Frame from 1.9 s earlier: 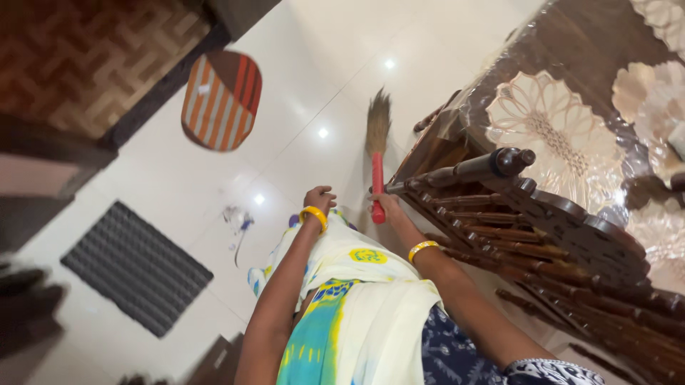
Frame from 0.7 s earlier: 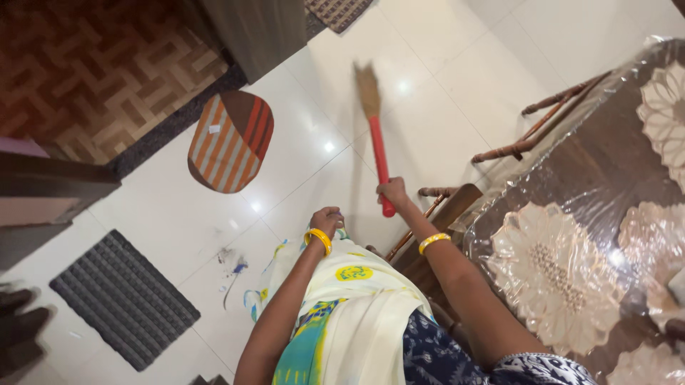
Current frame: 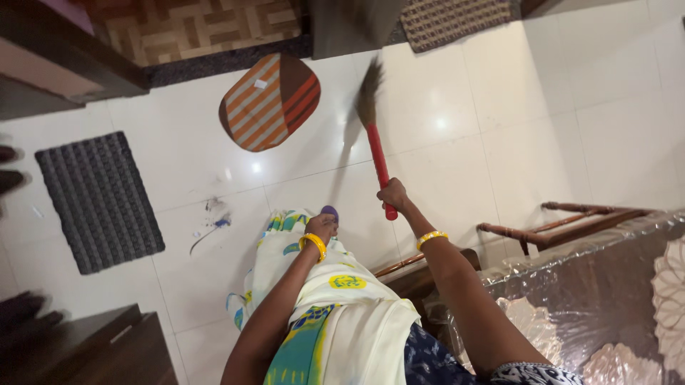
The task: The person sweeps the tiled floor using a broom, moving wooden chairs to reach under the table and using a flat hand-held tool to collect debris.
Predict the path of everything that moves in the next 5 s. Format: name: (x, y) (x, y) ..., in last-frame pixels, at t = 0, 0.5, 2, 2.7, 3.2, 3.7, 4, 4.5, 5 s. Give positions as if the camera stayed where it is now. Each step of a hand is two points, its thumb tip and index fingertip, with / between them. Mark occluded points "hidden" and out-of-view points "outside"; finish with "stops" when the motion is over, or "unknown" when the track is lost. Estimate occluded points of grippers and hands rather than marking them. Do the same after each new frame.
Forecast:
grass broom with red handle: (375, 137) (339, 180) (162, 238) (204, 238) (234, 197) (257, 171) (259, 175) (261, 172) (313, 160)
left hand: (334, 222)/(336, 216) (308, 239)/(311, 231) (211, 234)/(213, 233) (272, 285)/(266, 262) (221, 217)/(222, 200) (202, 147)/(188, 152) (220, 149)/(217, 147) (106, 137)/(108, 144) outside
right hand: (381, 195)/(386, 192) (357, 237)/(361, 231) (284, 342)/(269, 311) (170, 251)/(194, 232) (207, 198)/(211, 181) (269, 182)/(270, 167) (234, 192)/(237, 170) (277, 186)/(276, 169) (320, 173)/(323, 158)

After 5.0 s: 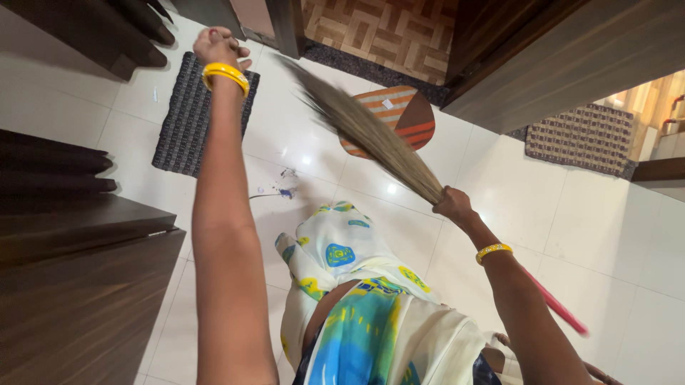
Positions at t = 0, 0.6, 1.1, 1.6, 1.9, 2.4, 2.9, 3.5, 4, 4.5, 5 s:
grass broom with red handle: (433, 195) (445, 206) (418, 183) (412, 179) (385, 162) (359, 166) (334, 166) (427, 214) (491, 294) (504, 305) (532, 278)
left hand: (215, 35)/(229, 36) (256, 67)/(239, 49) (291, 85)/(273, 68) (278, 105)/(255, 109) (371, 158)/(356, 150) (334, 117)/(334, 122) (300, 101)/(309, 104) (405, 150)/(385, 141) (420, 301)/(433, 298) (460, 282)/(462, 276) (482, 283)/(482, 278)
right hand: (434, 209)/(442, 198) (435, 208)/(445, 205) (409, 190)/(418, 182) (398, 180)/(409, 169) (374, 175)/(382, 168) (391, 184)/(411, 166) (413, 232)/(433, 225) (425, 287)/(427, 287) (464, 293)/(460, 297) (472, 286)/(472, 287) (485, 288)/(483, 290)

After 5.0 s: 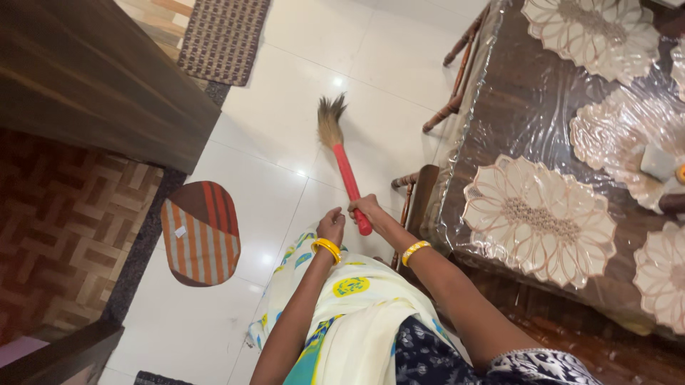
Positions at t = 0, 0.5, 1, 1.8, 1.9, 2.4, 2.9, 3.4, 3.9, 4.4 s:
grass broom with red handle: (341, 158) (378, 161) (300, 184) (410, 124) (414, 113) (379, 52) (303, 92) (282, 174) (283, 207) (187, 238)
left hand: (341, 215)/(339, 208) (343, 216)/(341, 208) (327, 229)/(327, 222) (342, 194)/(344, 189) (348, 184)/(350, 177) (350, 160)/(351, 156) (349, 162)/(348, 158) (324, 206)/(320, 199) (304, 249)/(300, 237) (259, 257)/(263, 253)
right hand: (349, 208)/(352, 208) (364, 190)/(366, 193) (327, 233)/(330, 234) (392, 156)/(395, 157) (401, 137)/(404, 137) (377, 91)/(382, 90) (351, 131)/(352, 126) (346, 204)/(349, 202) (323, 235)/(328, 231) (275, 246)/(273, 240)

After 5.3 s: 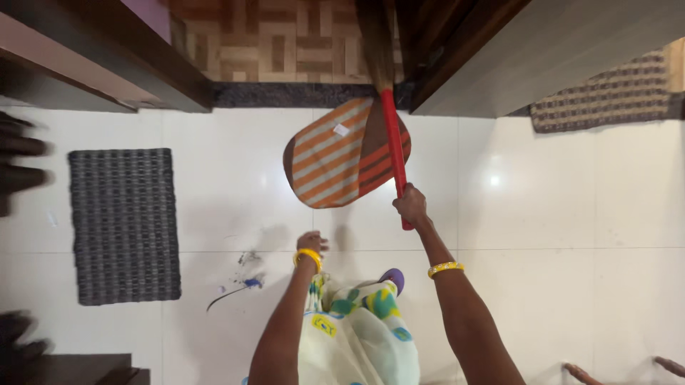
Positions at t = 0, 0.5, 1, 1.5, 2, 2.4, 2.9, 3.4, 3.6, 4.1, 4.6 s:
grass broom with red handle: (390, 109) (382, 117) (381, 115) (381, 117) (423, 110) (331, 212) (377, 158) (437, 218) (436, 226) (357, 249) (308, 313)
orange striped oval mat: (347, 153) (347, 153) (351, 143) (313, 137) (235, 162) (235, 110) (171, 107) (293, 299) (298, 321) (224, 371) outside
left hand: (321, 229)/(321, 227) (307, 197)/(292, 197) (313, 181)/(309, 180) (300, 150)/(301, 140) (235, 164)/(232, 158) (314, 86)/(312, 86) (201, 127)/(193, 119) (297, 268)/(282, 255) (307, 292)/(290, 280) (249, 349)/(234, 339) outside/(197, 375)
right hand: (399, 202)/(405, 194) (384, 192)/(390, 196) (380, 195)/(383, 197) (383, 209)/(387, 210) (434, 220)/(436, 222) (383, 312)/(386, 299) (434, 301)/(436, 292) (445, 285)/(450, 283) (438, 311)/(443, 307) (399, 330)/(403, 311) outside

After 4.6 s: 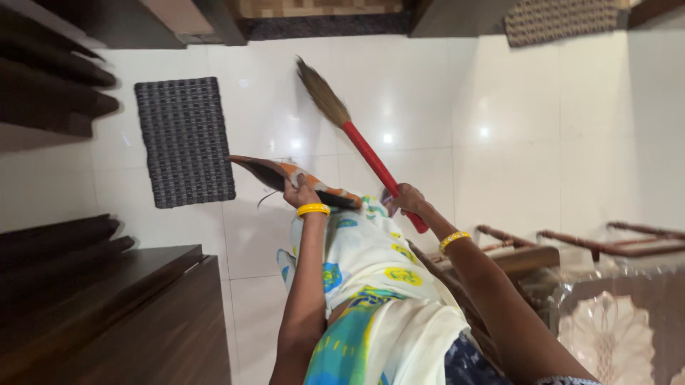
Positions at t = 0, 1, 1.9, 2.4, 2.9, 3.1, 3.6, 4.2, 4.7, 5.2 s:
grass broom with red handle: (355, 137) (495, 174) (370, 181) (405, 235) (348, 197) (393, 199) (496, 237) (479, 132) (413, 115) (537, 170)
orange striped oval mat: (294, 180) (357, 184) (266, 218) (284, 217) (280, 211) (282, 205) (319, 178) (368, 143) (346, 130) (390, 94)
left hand: (301, 175)/(291, 170) (349, 191)/(339, 180) (269, 217)/(263, 207) (283, 219)/(275, 207) (280, 211)/(273, 200) (284, 202)/(279, 190) (318, 172)/(314, 162) (346, 151)/(338, 140) (345, 121)/(341, 118) (385, 89)/(383, 79)
right hand: (390, 208)/(392, 200) (475, 223)/(478, 225) (374, 264)/(381, 257) (387, 294)/(391, 293) (380, 286)/(383, 276) (389, 292)/(393, 287) (459, 252)/(464, 253) (459, 195)/(463, 193) (432, 201)/(432, 197) (487, 201)/(486, 205)

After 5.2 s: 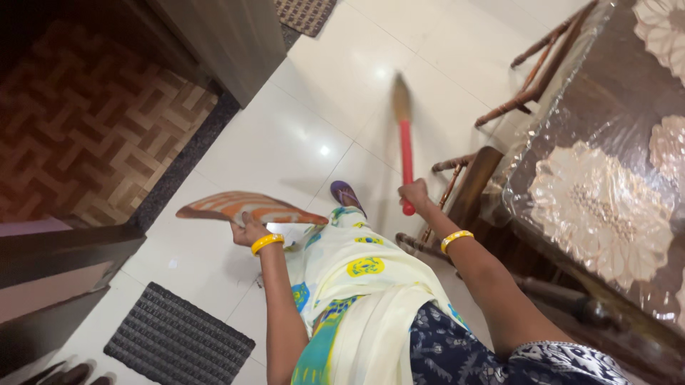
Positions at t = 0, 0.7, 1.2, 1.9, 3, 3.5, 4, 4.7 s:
grass broom with red handle: (406, 135) (378, 71) (296, 123) (228, 205) (158, 188) (187, 204) (217, 188) (85, 120)
orange striped oval mat: (252, 209) (264, 176) (250, 234) (228, 309) (229, 254) (264, 276) (263, 270) (184, 182)
left hand: (244, 211)/(236, 206) (259, 186)/(247, 185) (247, 235)/(234, 238) (222, 306)/(212, 313) (237, 260)/(232, 273) (262, 270)/(259, 284) (263, 272)/(257, 285) (171, 165)/(163, 174)
right hand: (399, 189)/(401, 192) (393, 119)/(398, 117) (338, 163)/(339, 157) (306, 208)/(304, 195) (222, 161)/(222, 158) (256, 157)/(255, 154) (277, 168)/(274, 163) (205, 99)/(201, 100)

